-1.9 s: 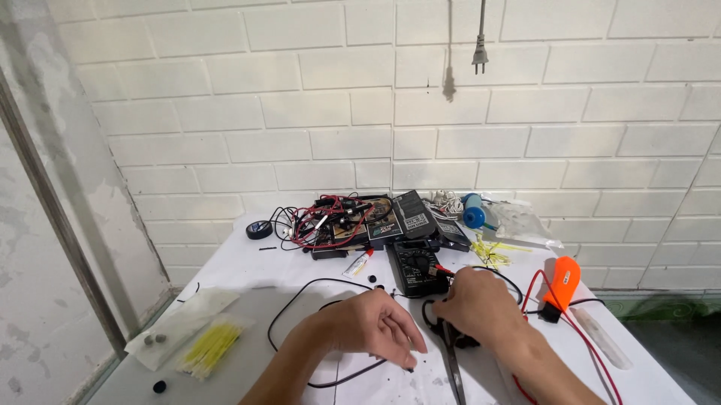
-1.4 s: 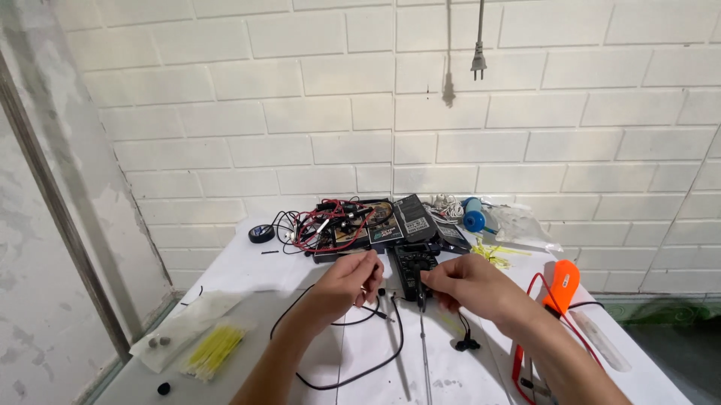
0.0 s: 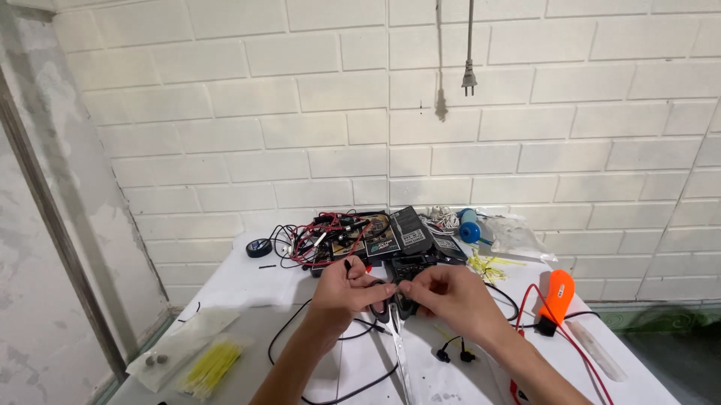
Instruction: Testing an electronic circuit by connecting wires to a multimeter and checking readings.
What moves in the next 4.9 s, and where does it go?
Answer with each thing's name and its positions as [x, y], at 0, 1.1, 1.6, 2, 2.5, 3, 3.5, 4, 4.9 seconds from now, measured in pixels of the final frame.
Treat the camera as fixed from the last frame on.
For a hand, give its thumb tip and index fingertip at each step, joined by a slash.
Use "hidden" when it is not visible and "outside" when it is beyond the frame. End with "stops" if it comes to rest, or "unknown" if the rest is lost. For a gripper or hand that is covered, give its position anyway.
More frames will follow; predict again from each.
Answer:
black-handled scissors: [393, 326] [393, 325] [394, 322] [395, 325] [388, 328] [395, 322] [389, 322] [277, 271] [277, 290]
thin black earphone wire with earbuds: [454, 341] [446, 350] [446, 350] [446, 353] [445, 352] [452, 344] [447, 349] [454, 340] hidden
left hand: [392, 289]/[353, 281] [385, 293]/[350, 285] [391, 284]/[351, 280] [384, 287]/[351, 286] [386, 292]/[353, 280] [380, 286]/[355, 271] [378, 278]/[350, 278] [241, 263]/[219, 284] [260, 267]/[237, 285]
right hand: [401, 285]/[411, 301] [389, 302]/[418, 313] [393, 301]/[416, 309] [392, 298]/[418, 312] [389, 299]/[412, 316] [393, 287]/[413, 305] [396, 297]/[400, 300] [423, 277]/[416, 261] [392, 330]/[384, 337]

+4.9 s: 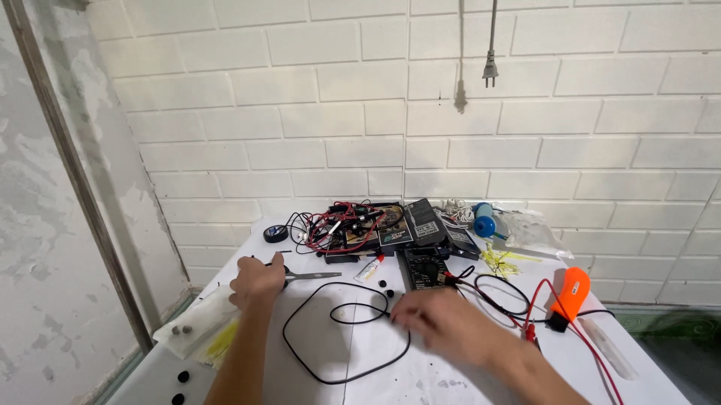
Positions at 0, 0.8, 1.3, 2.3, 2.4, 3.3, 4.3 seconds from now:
left hand: [277, 253]/[255, 269] [352, 272]/[325, 284] [340, 320]/[326, 293] [329, 286]/[318, 279] [316, 268]/[304, 263] [263, 258]/[248, 275] [402, 367]/[382, 314]
right hand: [404, 320]/[395, 325] [412, 324]/[410, 332] [414, 302]/[428, 315] [417, 305]/[431, 316] [417, 305]/[430, 317] [419, 361]/[413, 364] [447, 314]/[438, 312]

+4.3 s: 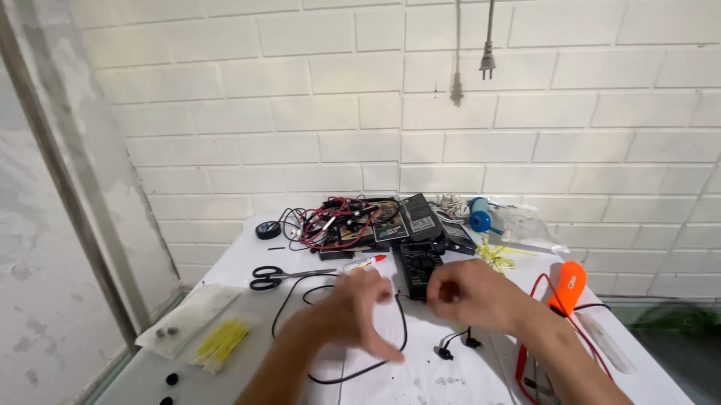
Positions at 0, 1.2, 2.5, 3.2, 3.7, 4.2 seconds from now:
small black oblong plastic casing: hidden [395, 340] [385, 364] stops
left hand: [397, 363]/[376, 310] [402, 359]/[404, 350] [393, 356]/[382, 349] [382, 367]/[380, 358] [403, 321]/[384, 329] [393, 311]/[380, 314]
right hand: [442, 308]/[433, 307] [420, 310]/[424, 313] [488, 278]/[490, 263] [437, 330]/[426, 324] [441, 259]/[460, 281] outside

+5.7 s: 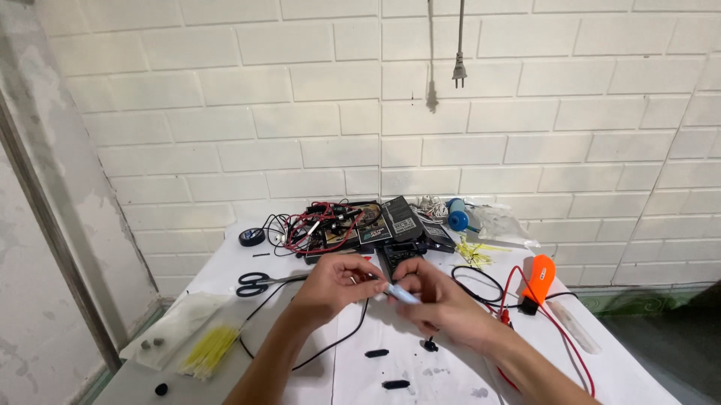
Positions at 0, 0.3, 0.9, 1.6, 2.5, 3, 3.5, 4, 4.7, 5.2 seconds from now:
blue-grey utility knife: [402, 295] [406, 293] [422, 325] [422, 350] [439, 352] [443, 352] [452, 358] [462, 371] [434, 354] [440, 353]
small black oblong plastic casing: [395, 384] [395, 384] [395, 384] [395, 384] [395, 384] [395, 384] [395, 384] [395, 384] [392, 347] [394, 349]
thin black earphone wire with earbuds: [429, 340] [432, 340] [430, 339] hidden hidden [446, 300] [448, 303] stops
left hand: [387, 288]/[388, 283] [388, 290]/[377, 297] [391, 322]/[382, 319] [380, 369]/[376, 358] [390, 380]/[390, 371] [382, 373]/[389, 375] [385, 384]/[389, 362] [406, 391]/[399, 361] [391, 354]/[389, 351] [388, 353]/[388, 355]
right hand: [398, 314]/[396, 282] [399, 298]/[385, 278] [409, 326]/[394, 315] [422, 361]/[393, 348] [425, 366]/[406, 369] [429, 368]/[408, 374] [434, 367]/[413, 373] [435, 371]/[411, 360] [416, 358]/[400, 347] [425, 357]/[403, 351]

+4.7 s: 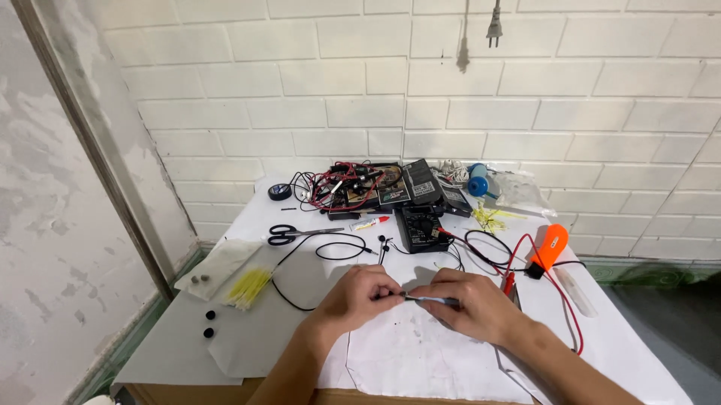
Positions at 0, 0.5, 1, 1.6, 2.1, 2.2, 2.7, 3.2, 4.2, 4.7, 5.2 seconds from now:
blue-grey utility knife: [437, 300] [442, 302] [453, 291] [455, 298] [455, 288] [457, 292] [455, 297] stops
small black oblong plastic casing: [402, 295] [404, 297] [415, 295] [416, 298] [422, 298] [419, 297] [415, 297] [409, 296] [410, 296] [410, 297] [415, 301]
left hand: [401, 300]/[400, 298] [399, 300]/[399, 301] [408, 304]/[411, 292] [408, 299]/[406, 303] [415, 300]/[416, 299] [408, 294]/[412, 294] [408, 289]/[416, 271] [398, 290]/[409, 263] [398, 294]/[405, 297] [407, 303]/[407, 302] [409, 302]/[409, 303]
right hand: [423, 305]/[410, 295] [431, 305]/[413, 299] [444, 297]/[425, 293] [449, 303]/[426, 301] [446, 292]/[426, 286] [448, 295]/[428, 291] [442, 300]/[421, 296] [437, 305]/[422, 302] [446, 300]/[427, 296] [435, 304]/[419, 299] [441, 306]/[426, 304]

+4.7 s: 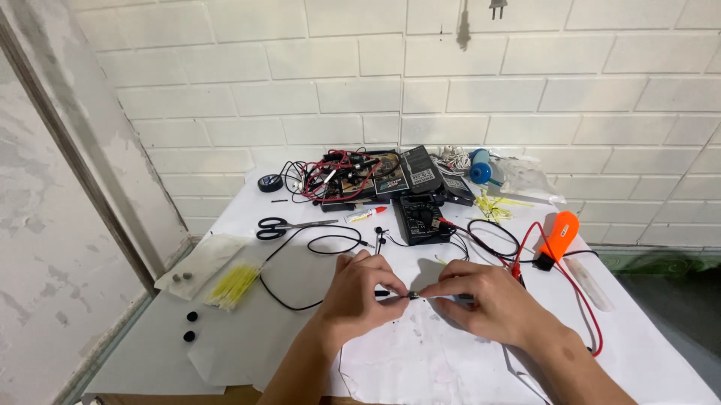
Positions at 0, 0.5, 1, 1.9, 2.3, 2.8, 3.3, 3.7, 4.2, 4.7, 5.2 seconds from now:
blue-grey utility knife: [453, 297] [458, 298] [465, 299] [459, 302] [456, 300] [455, 296] [448, 296] [459, 280] [461, 286] [457, 294] [462, 288]
left hand: [406, 301]/[406, 301] [408, 300]/[408, 301] [408, 301]/[408, 302] [407, 300]/[409, 303] [406, 301]/[408, 303] [406, 300]/[408, 303] [403, 303]/[404, 299] [409, 320]/[410, 305] [409, 311]/[407, 301] stops
right hand: [436, 303]/[419, 297] [444, 305]/[426, 302] [449, 306]/[432, 304] [446, 307]/[421, 305] [441, 309]/[427, 302] [436, 306]/[423, 297] [437, 308]/[421, 298] [442, 294]/[426, 285] [439, 298]/[424, 294] [441, 309]/[429, 302] [444, 300]/[430, 297]

